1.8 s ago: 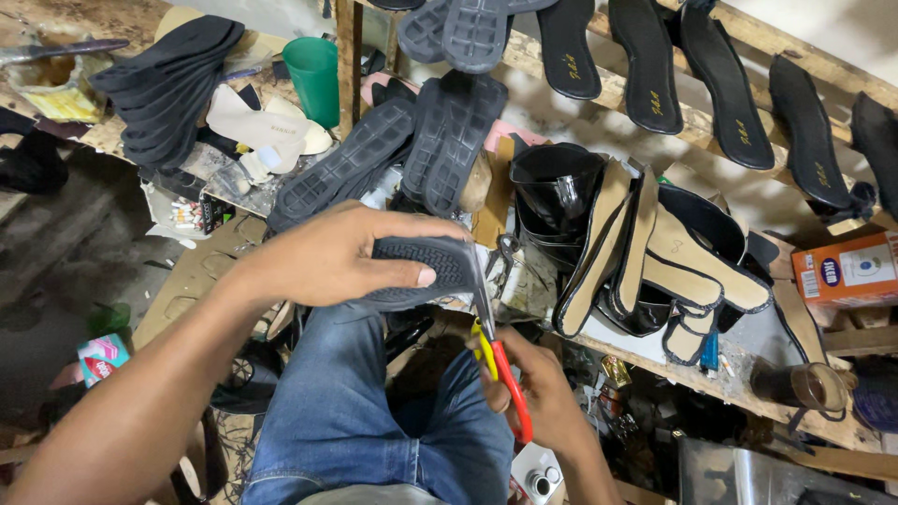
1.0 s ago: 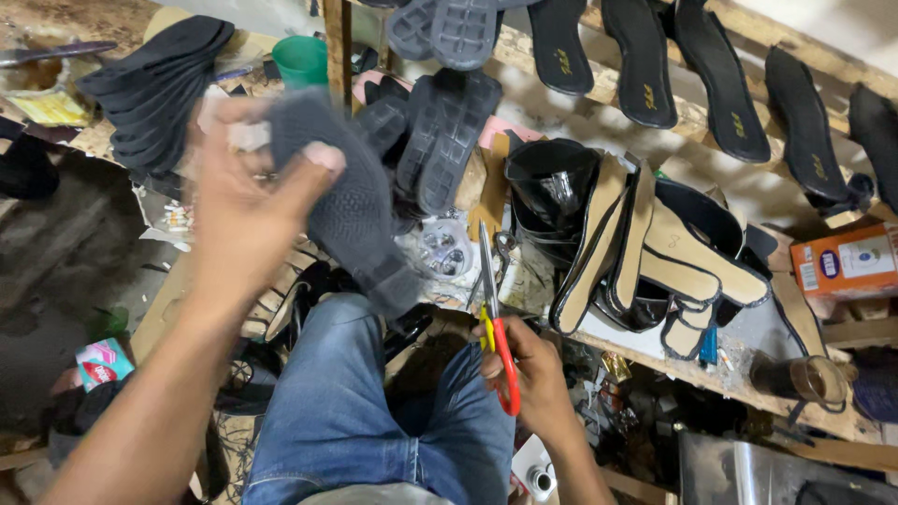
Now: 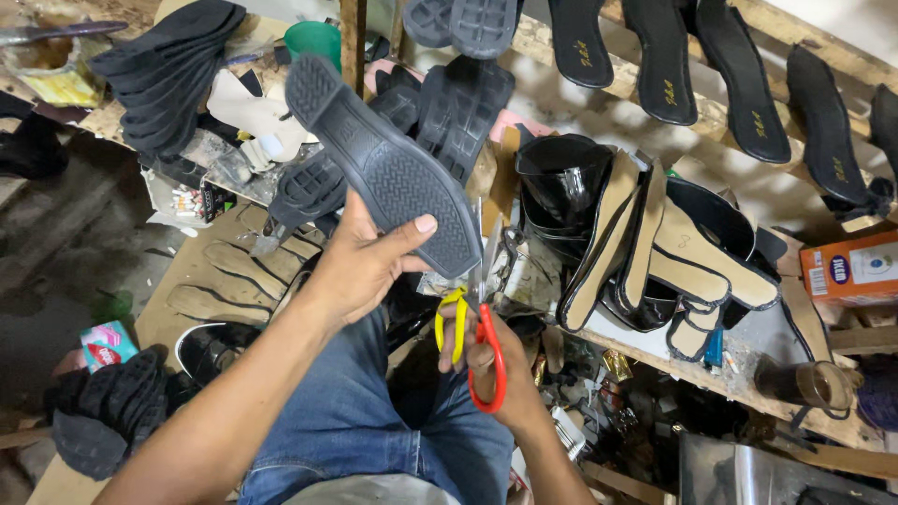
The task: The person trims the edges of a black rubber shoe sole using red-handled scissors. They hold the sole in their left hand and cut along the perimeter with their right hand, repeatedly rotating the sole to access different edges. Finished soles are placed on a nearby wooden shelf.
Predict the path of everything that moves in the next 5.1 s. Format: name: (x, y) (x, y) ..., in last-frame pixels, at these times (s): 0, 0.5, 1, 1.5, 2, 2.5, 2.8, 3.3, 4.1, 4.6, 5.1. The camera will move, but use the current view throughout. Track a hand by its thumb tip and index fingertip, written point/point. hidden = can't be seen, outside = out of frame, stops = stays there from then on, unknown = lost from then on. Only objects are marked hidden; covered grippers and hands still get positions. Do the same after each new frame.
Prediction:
black rubber shoe sole: (383, 168) (396, 153) (416, 185) (410, 204) (421, 208) (429, 254) (426, 246) (424, 307) (430, 308) (430, 305) (420, 280)
scissors with red and yellow handles: (476, 306) (475, 317) (482, 314) (473, 312) (471, 315) (470, 320) (467, 320) (468, 313) (464, 322) (467, 328) (469, 326)
left hand: (428, 226)/(397, 157) (429, 234)/(415, 160) (433, 260)/(433, 183) (427, 225)/(428, 164) (433, 233)/(442, 185) (435, 248)/(432, 182) (427, 243)/(434, 204) (432, 280)/(443, 231) (423, 274)/(436, 247) (429, 287)/(450, 252) (419, 282)/(440, 252)
right hand: (481, 346)/(445, 313) (471, 363)/(455, 328) (473, 365)/(461, 324) (471, 359)/(461, 325) (471, 364)/(461, 327) (468, 360)/(463, 331) (464, 370)/(458, 335) (450, 348)/(460, 317) (445, 353)/(465, 300) (431, 382)/(473, 304) (456, 363)/(478, 305)

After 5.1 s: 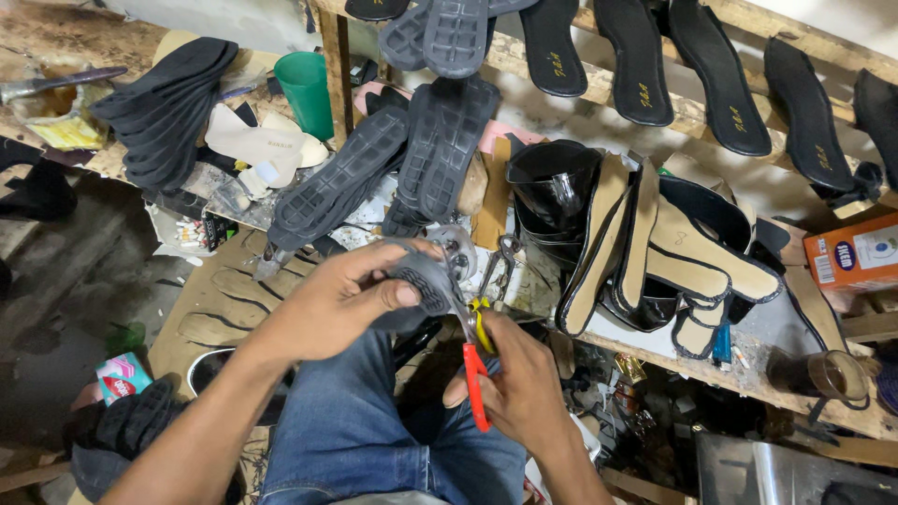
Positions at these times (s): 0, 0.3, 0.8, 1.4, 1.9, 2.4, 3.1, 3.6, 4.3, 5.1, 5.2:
black rubber shoe sole: (417, 295) (425, 287) (413, 274) (408, 255) (374, 236) (375, 234) (330, 164) (414, 283) (431, 247) (400, 226) (376, 163)
scissors with red and yellow handles: (470, 337) (469, 341) (475, 338) (481, 327) (488, 310) (488, 299) (507, 287) (461, 264) (486, 250) (496, 229) (497, 228)
left hand: (416, 296)/(435, 266) (414, 296)/(435, 268) (399, 276)/(433, 253) (394, 258)/(440, 241) (406, 252)/(441, 233) (409, 252)/(432, 230) (301, 127)/(243, 82) (414, 312)/(420, 265) (446, 279)/(438, 225) (407, 231)/(392, 201) (404, 223)/(379, 187)
right hand: (459, 374)/(477, 315) (462, 375)/(480, 318) (470, 372)/(490, 337) (485, 359)/(494, 325) (489, 346)/(508, 318) (491, 336)/(503, 309) (499, 323)/(502, 302) (442, 300)/(438, 287) (470, 279)/(466, 273) (499, 268)/(509, 248) (502, 266)/(513, 245)

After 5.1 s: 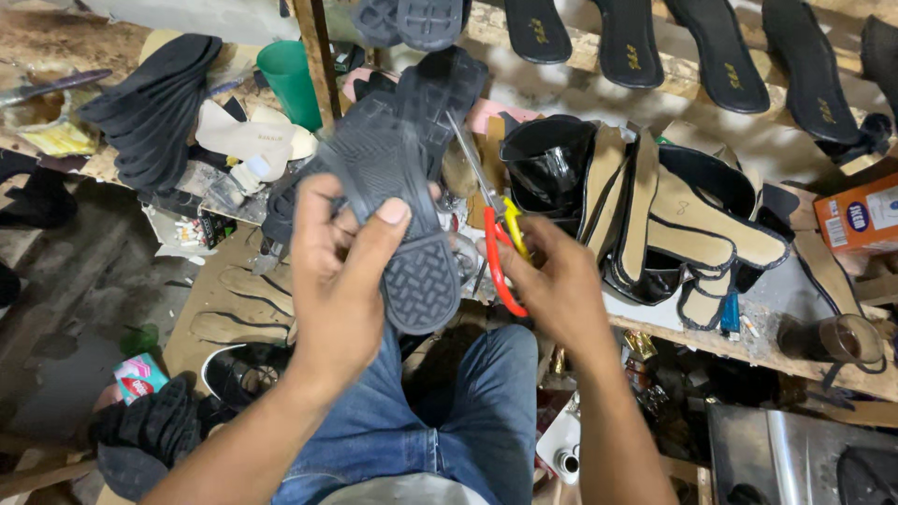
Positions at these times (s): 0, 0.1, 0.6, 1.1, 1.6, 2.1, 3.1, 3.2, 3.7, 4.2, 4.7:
black rubber shoe sole: (390, 210) (360, 146) (446, 185) (377, 162) (360, 152) (380, 176) (373, 169) (372, 164) (394, 157) (392, 146) (410, 181)
scissors with red and yellow handles: (492, 210) (493, 209) (498, 206) (494, 222) (476, 280) (462, 301) (451, 294) (451, 290) (472, 284) (483, 288) (477, 311)
left hand: (397, 215)/(381, 186) (392, 206)/(365, 171) (455, 199)/(463, 172) (400, 203)/(370, 148) (402, 211)/(356, 141) (415, 228)/(370, 163) (410, 229)/(375, 160) (411, 226)/(376, 157) (428, 219)/(394, 154) (435, 220)/(399, 150) (437, 248)/(418, 181)
right hand: (497, 250)/(507, 229) (500, 247)/(510, 225) (494, 234)/(499, 224) (475, 263)/(482, 251) (460, 328)/(453, 281) (456, 350)/(434, 299) (449, 344)/(430, 297) (445, 343)/(431, 296) (473, 334)/(450, 286) (472, 330)/(454, 289) (476, 346)/(459, 327)

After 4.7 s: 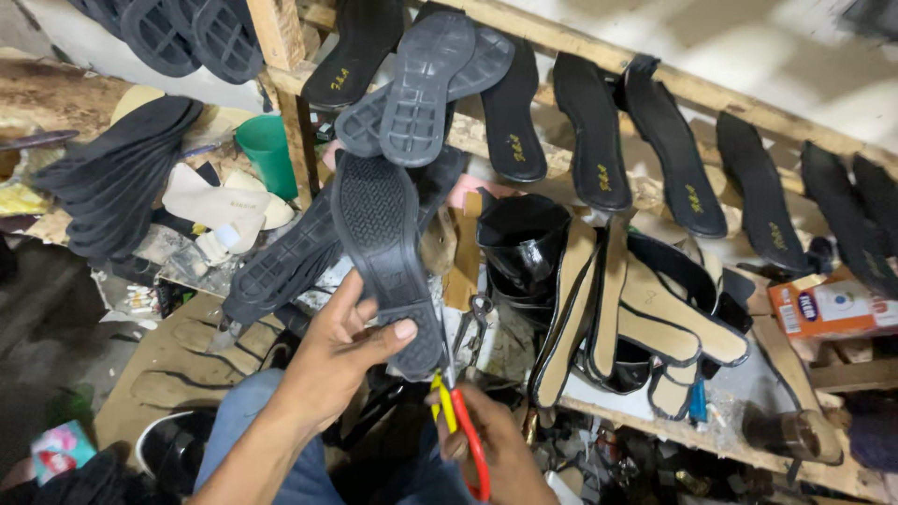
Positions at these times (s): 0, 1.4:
black rubber shoe sole: (389, 262) (386, 292)
left hand: (413, 332)/(396, 260) (380, 310)/(374, 263)
right hand: (448, 427)/(431, 404) (427, 423)/(429, 395)

